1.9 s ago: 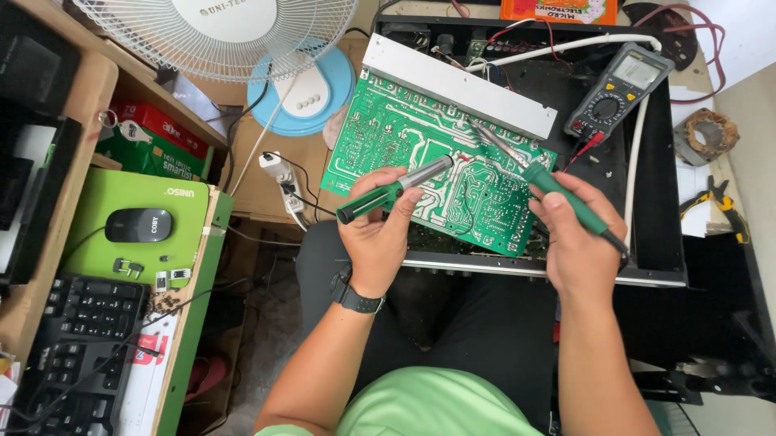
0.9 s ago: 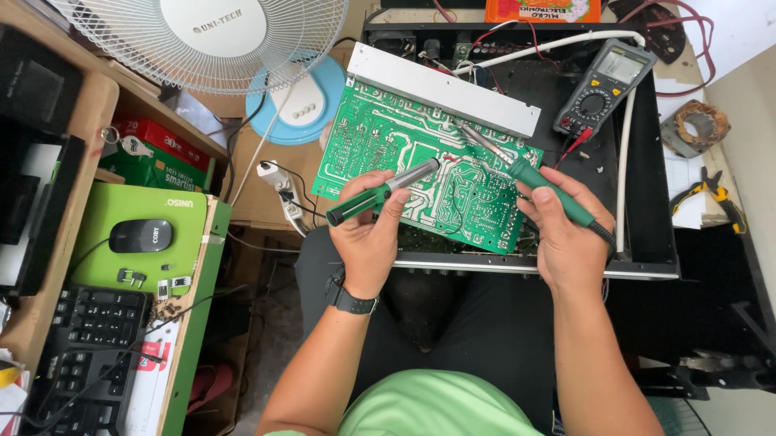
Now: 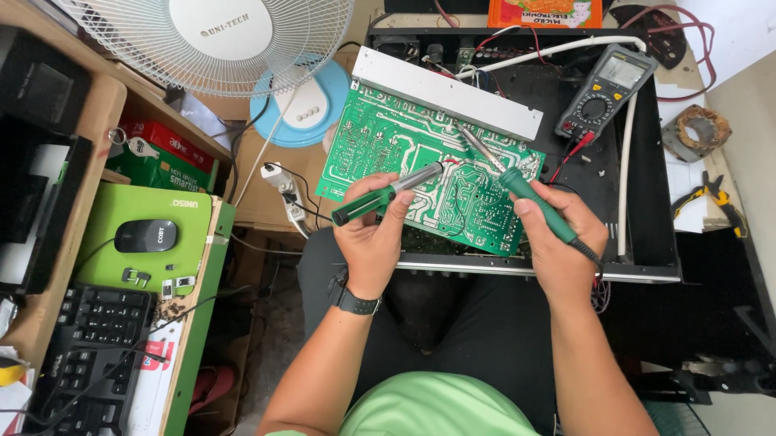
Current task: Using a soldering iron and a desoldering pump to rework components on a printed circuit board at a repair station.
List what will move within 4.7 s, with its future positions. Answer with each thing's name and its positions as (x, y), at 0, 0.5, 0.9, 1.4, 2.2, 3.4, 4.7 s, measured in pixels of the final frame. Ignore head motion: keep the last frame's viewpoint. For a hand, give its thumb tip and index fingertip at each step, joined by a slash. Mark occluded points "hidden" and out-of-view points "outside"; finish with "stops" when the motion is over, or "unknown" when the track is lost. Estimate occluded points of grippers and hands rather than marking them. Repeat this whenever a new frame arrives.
green and silver desoldering pump: (388, 191) (389, 192) (390, 193) (389, 192) (388, 191) (398, 144) (405, 144)
left hand: (409, 192)/(388, 184) (411, 192)/(388, 184) (411, 193)/(388, 184) (410, 191)/(389, 184) (409, 191)/(388, 183) (411, 146)/(388, 132) (418, 147)/(397, 132)
right hand: (516, 200)/(530, 184) (513, 204)/(527, 188) (501, 208)/(515, 191) (509, 206)/(520, 192) (507, 206)/(518, 191) (522, 196)/(532, 179) (524, 194)/(533, 180)

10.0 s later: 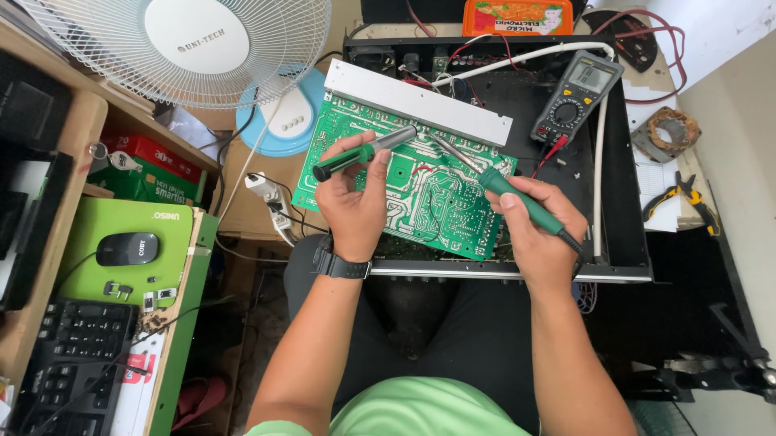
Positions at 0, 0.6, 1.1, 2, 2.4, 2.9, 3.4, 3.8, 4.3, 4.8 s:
green-handled soldering iron: (495, 182) (472, 196) (468, 198) (468, 193) (494, 181) (503, 170) (500, 171) (502, 169) (494, 182) (491, 181)
right hand: (507, 197)/(509, 185) (474, 215)/(480, 199) (469, 219)/(473, 205) (467, 217)/(474, 202) (510, 196)/(510, 184) (518, 180)/(519, 169) (512, 180)/(514, 169) (515, 177)/(517, 165) (507, 194)/(506, 184) (504, 193)/(502, 179)

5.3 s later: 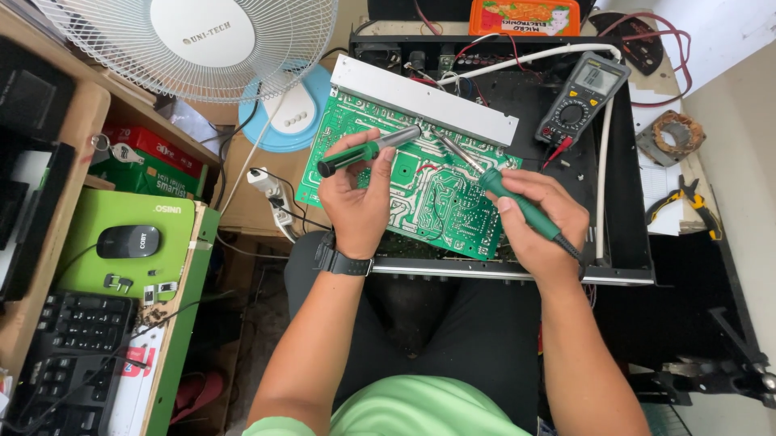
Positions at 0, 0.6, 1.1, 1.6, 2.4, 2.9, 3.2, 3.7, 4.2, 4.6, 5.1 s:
green-handled soldering iron: (493, 183) (488, 184) (470, 195) (461, 199) (487, 182) (491, 180) (491, 181) (496, 179) stops
right hand: (501, 195)/(503, 183) (496, 199)/(498, 183) (470, 216)/(469, 202) (460, 219)/(459, 204) (500, 195)/(502, 185) (505, 193)/(505, 182) (499, 195)/(502, 183) (509, 190)/(512, 176) stops

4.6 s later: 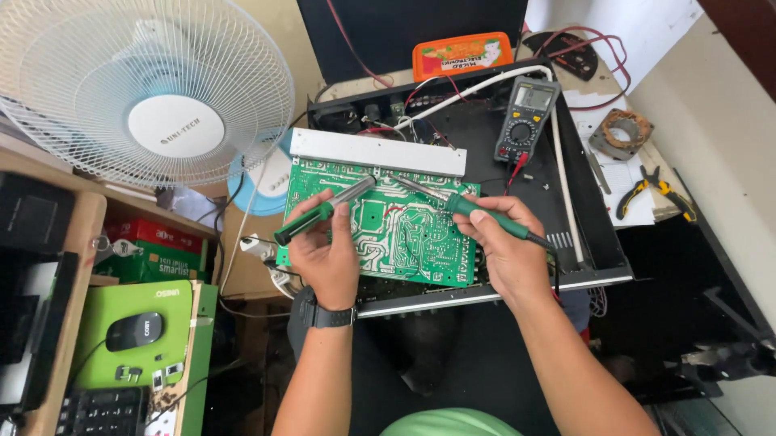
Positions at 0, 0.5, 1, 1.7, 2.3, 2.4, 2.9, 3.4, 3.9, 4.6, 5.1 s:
green and silver desoldering pump: (326, 208) (325, 207) (327, 209) (291, 219) (331, 203) (334, 197) (297, 186) (307, 191) (308, 204) (316, 211) (321, 211)
left hand: (343, 208)/(317, 201) (340, 206)/(315, 199) (343, 208)/(316, 202) (278, 221)/(276, 191) (275, 175)/(338, 216) (285, 169)/(341, 203) (265, 183)/(279, 155) (329, 189)/(303, 164) (323, 202)/(304, 195) (331, 207)/(313, 202) (337, 208)/(319, 202)
right hand: (474, 213)/(478, 204) (471, 214)/(475, 203) (471, 217)/(476, 207) (472, 218)/(476, 206) (471, 216)/(477, 206) (470, 216)/(477, 205) (473, 216)/(477, 205) (468, 220)/(475, 205) (467, 223)/(475, 209) (459, 226)/(469, 214) (460, 225)/(470, 213)

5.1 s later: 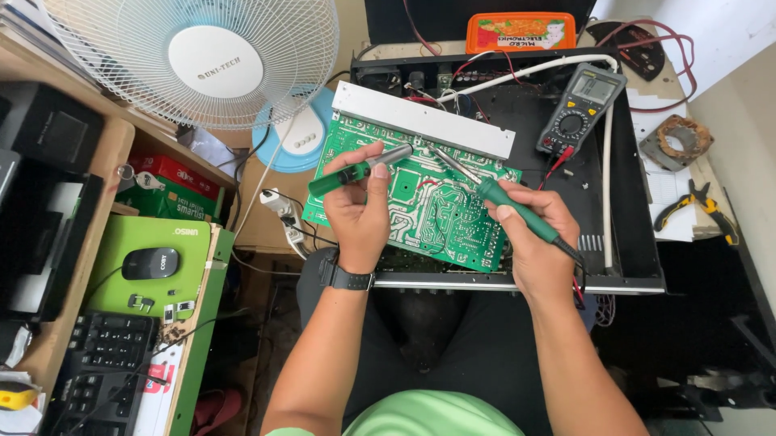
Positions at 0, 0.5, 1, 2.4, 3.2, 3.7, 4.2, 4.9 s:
right hand: (498, 206)/(510, 195) (508, 204)/(516, 192) (514, 200)/(519, 192) (512, 196)/(516, 190) (512, 199)/(517, 191) (507, 205)/(514, 194) (505, 204)/(514, 193) (499, 206)/(510, 194)

